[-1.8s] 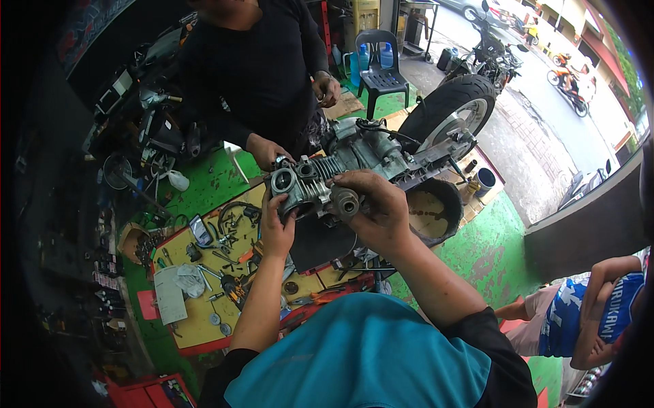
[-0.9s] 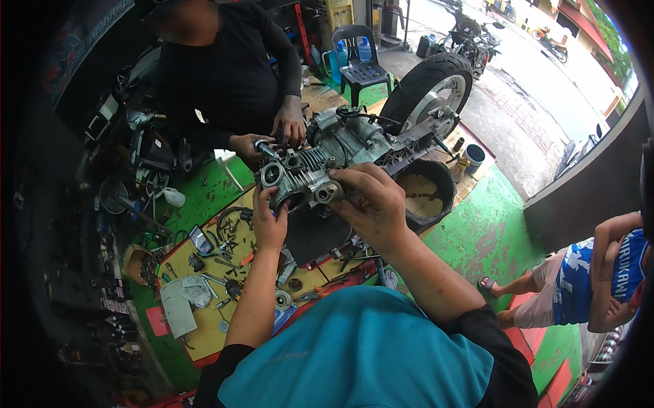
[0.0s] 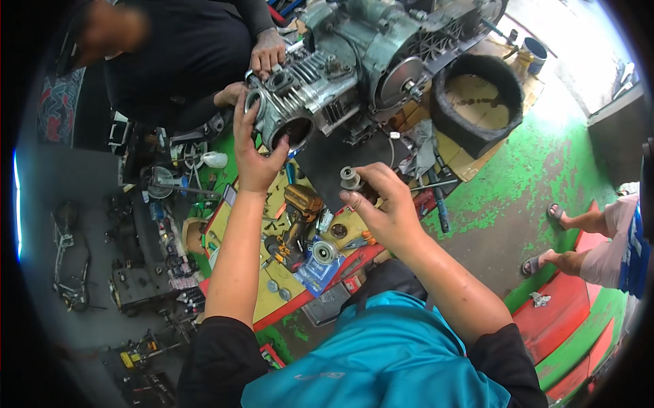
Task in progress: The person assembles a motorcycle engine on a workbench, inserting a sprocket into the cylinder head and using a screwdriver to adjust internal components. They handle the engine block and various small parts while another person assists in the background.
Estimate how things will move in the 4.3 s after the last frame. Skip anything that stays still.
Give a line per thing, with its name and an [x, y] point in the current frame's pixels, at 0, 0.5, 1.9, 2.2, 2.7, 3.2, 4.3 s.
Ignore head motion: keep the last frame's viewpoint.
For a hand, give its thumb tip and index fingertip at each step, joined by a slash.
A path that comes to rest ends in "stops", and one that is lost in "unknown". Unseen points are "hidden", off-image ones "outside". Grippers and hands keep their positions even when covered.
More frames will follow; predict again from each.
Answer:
short steel camshaft: [352, 180] [335, 176] [320, 161] stops
left hand: [284, 136]/[261, 100] [278, 130]/[240, 106] [248, 128]/[239, 100] [248, 129]/[239, 100] [249, 129]/[241, 101] [248, 129]/[241, 103] [252, 128]/[245, 100]
right hand: [344, 198]/[349, 173] [334, 186]/[336, 169] [314, 172]/[324, 152] stops

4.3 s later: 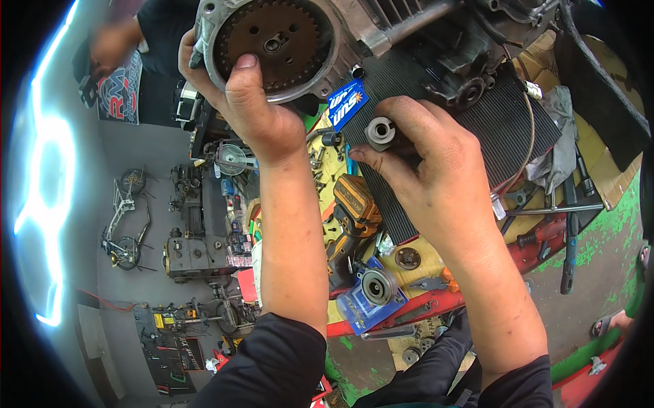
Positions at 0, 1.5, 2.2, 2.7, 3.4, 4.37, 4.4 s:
short steel camshaft: [382, 134] [382, 121] [380, 120] [383, 120] [379, 122] [371, 139] [371, 139]
left hand: [227, 61]/[228, 22] [216, 66]/[221, 28] [220, 65]/[223, 23] [229, 66]/[232, 23] [241, 61]/[210, 27] [239, 63]/[204, 31] [238, 63]/[203, 31]
right hand: [367, 154]/[384, 116] [360, 147]/[387, 116] [362, 142]/[384, 117] [362, 144]/[383, 112] [362, 147]/[381, 111] [350, 177]/[384, 129] [350, 177]/[384, 129]

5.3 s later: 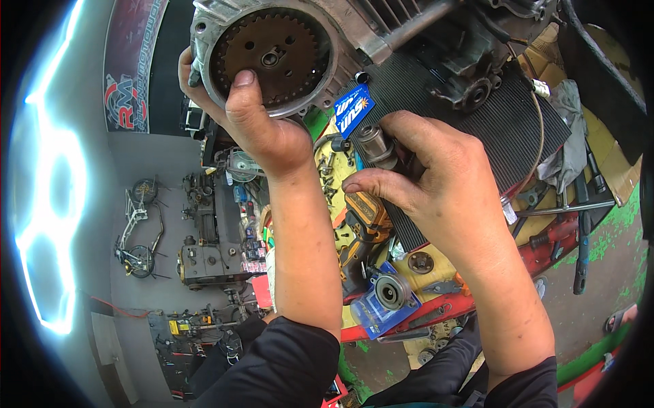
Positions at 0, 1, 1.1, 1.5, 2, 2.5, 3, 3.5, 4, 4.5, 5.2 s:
short steel camshaft: [378, 147] [380, 147] [381, 147] [380, 147] [381, 147] [381, 148] [382, 148] [382, 145] [382, 145] [382, 142] [369, 137]
left hand: [242, 75]/[205, 44] [231, 79]/[224, 38] [226, 81]/[229, 38] [225, 80]/[230, 38] [224, 80]/[231, 39] [226, 81]/[228, 34] [224, 81]/[230, 36] [227, 84]/[202, 45] [174, 114]/[192, 39] [177, 109]/[187, 38] [183, 111]/[197, 40]
right hand: [357, 189]/[389, 135] [359, 188]/[388, 136] [359, 187]/[388, 135] [360, 186]/[389, 133] [360, 186]/[389, 134] [360, 187]/[390, 135] [359, 187]/[390, 134] [360, 182]/[390, 130] [361, 181]/[389, 129] [359, 181]/[389, 127] [370, 161]/[377, 123]

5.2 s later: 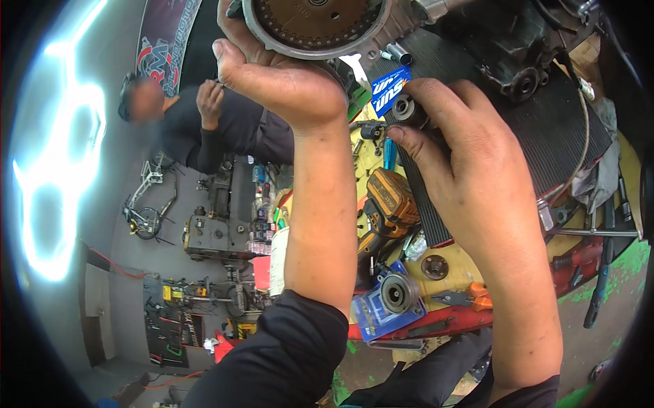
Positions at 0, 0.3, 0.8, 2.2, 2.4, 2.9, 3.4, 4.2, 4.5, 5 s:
short steel camshaft: [409, 110] [408, 127] hidden [450, 132] [450, 132] [450, 132] [450, 132] hidden hidden hidden
left hand: [214, 48]/outside [210, 50]/outside [215, 48]/outside [361, 40]/[288, 9] [374, 49]/[302, 11] [386, 52]/[311, 4] [400, 46]/outside [426, 65]/[316, 26] [433, 85]/[318, 53] [426, 100]/[348, 90]
right hand: [408, 136]/[420, 96] [429, 140]/[413, 108] [434, 169]/[429, 143] [435, 246]/[429, 168] unknown

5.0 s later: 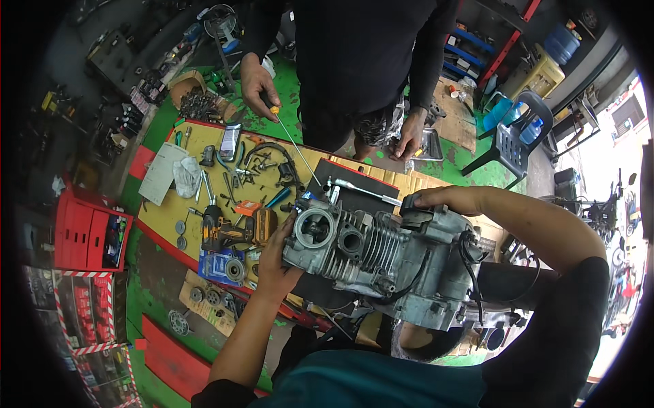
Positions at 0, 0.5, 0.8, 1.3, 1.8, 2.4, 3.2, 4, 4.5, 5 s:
long screwdriver with yellow and black handle: [289, 137] [289, 137] [289, 137] [289, 137] [289, 137] [289, 137] [292, 149] [297, 158] [300, 166] [304, 161]
engine flywheel with black fan fins: [418, 211] [422, 218] [423, 218] [424, 216] [425, 216] [426, 218] [428, 218] [432, 222] [428, 224] [426, 219]
left hand: [310, 257]/[293, 219] [313, 257]/[294, 222] [315, 258]/[295, 222] [313, 258]/[296, 223] [314, 258]/[294, 222] [314, 263]/[296, 223] [265, 93]/[274, 102] [276, 109]/[277, 100] [279, 108]/[282, 98] [283, 105]/[285, 98]
right hand: [414, 203]/[403, 211] [402, 207]/[404, 218] [399, 210]/[407, 222] [397, 213]/[409, 224] [398, 211]/[407, 222] [397, 211]/[414, 212] [403, 213]/[412, 221] [404, 211]/[410, 228] [409, 216]/[412, 229] [415, 211]/[413, 222]

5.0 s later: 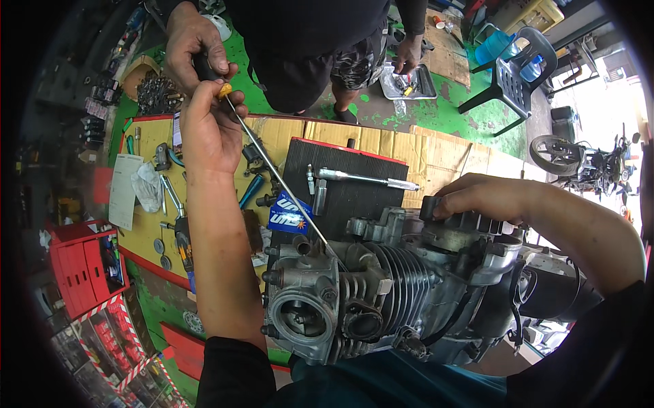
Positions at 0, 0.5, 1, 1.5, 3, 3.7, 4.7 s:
long screwdriver with yellow and black handle: [265, 160] [273, 157] [277, 151] [285, 148] [303, 144] [317, 141] [321, 140]
left hand: [214, 81]/[218, 68] [227, 72]/[221, 49] [238, 61]/[227, 36] [251, 51]/[234, 28] [284, 35]/[269, 10] [305, 38]/[296, 9] [308, 36]/[299, 9]
right hand: [441, 216]/[433, 218] [444, 215]/[434, 215] [447, 212]/[435, 213] [455, 221]/[429, 201] [463, 234]/[429, 199] [476, 234]/[425, 200] [457, 240]/[422, 200]

